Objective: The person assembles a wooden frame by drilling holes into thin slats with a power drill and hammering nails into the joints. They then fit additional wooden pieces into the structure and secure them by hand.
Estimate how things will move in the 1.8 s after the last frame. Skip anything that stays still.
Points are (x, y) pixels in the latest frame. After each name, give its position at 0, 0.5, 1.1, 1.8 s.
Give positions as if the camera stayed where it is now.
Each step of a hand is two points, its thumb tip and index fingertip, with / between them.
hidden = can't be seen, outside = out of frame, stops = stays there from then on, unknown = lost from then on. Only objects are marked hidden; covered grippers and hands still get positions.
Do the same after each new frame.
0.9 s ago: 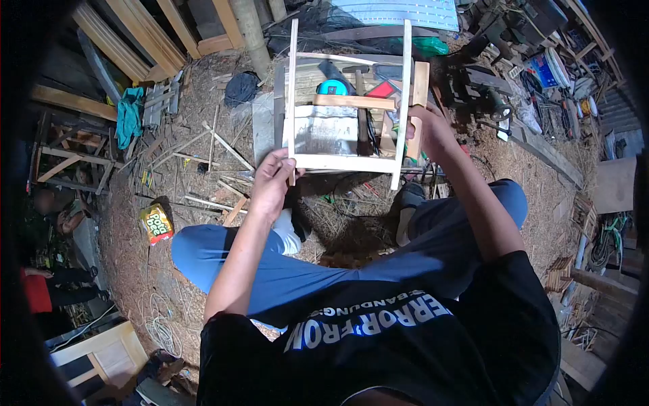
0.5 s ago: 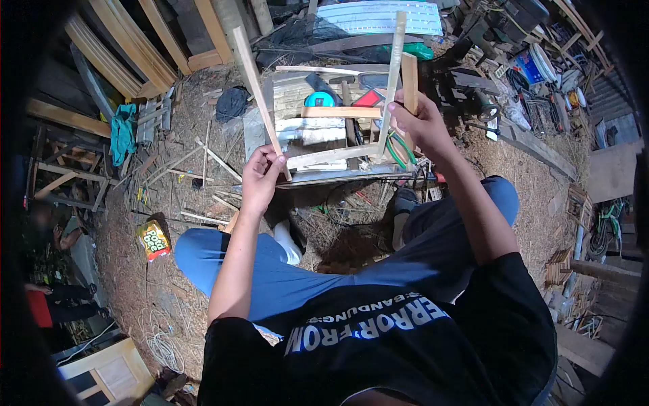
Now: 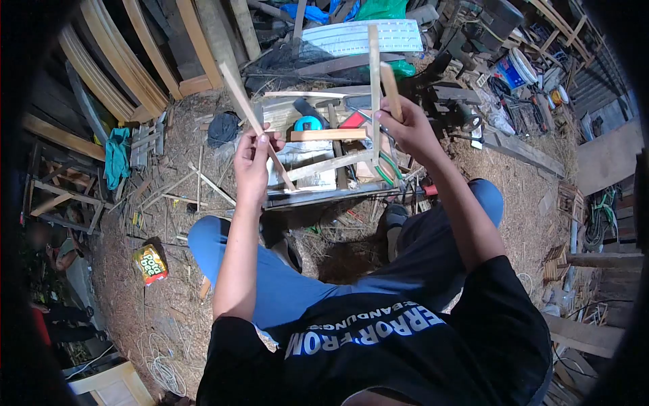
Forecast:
U-shaped frame of thin wooden slats: (330, 164) (311, 154) (314, 146) (306, 144)
short flat orange-brown wooden piece: (391, 98) (409, 29) (330, 29) (325, 53)
left hand: (264, 136)/(267, 127) (259, 106)/(270, 97) (262, 87)/(273, 86) (255, 86)/(257, 78)
right hand: (377, 115)/(379, 109) (417, 54)/(416, 40) (368, 47)/(358, 23) (370, 66)/(356, 44)

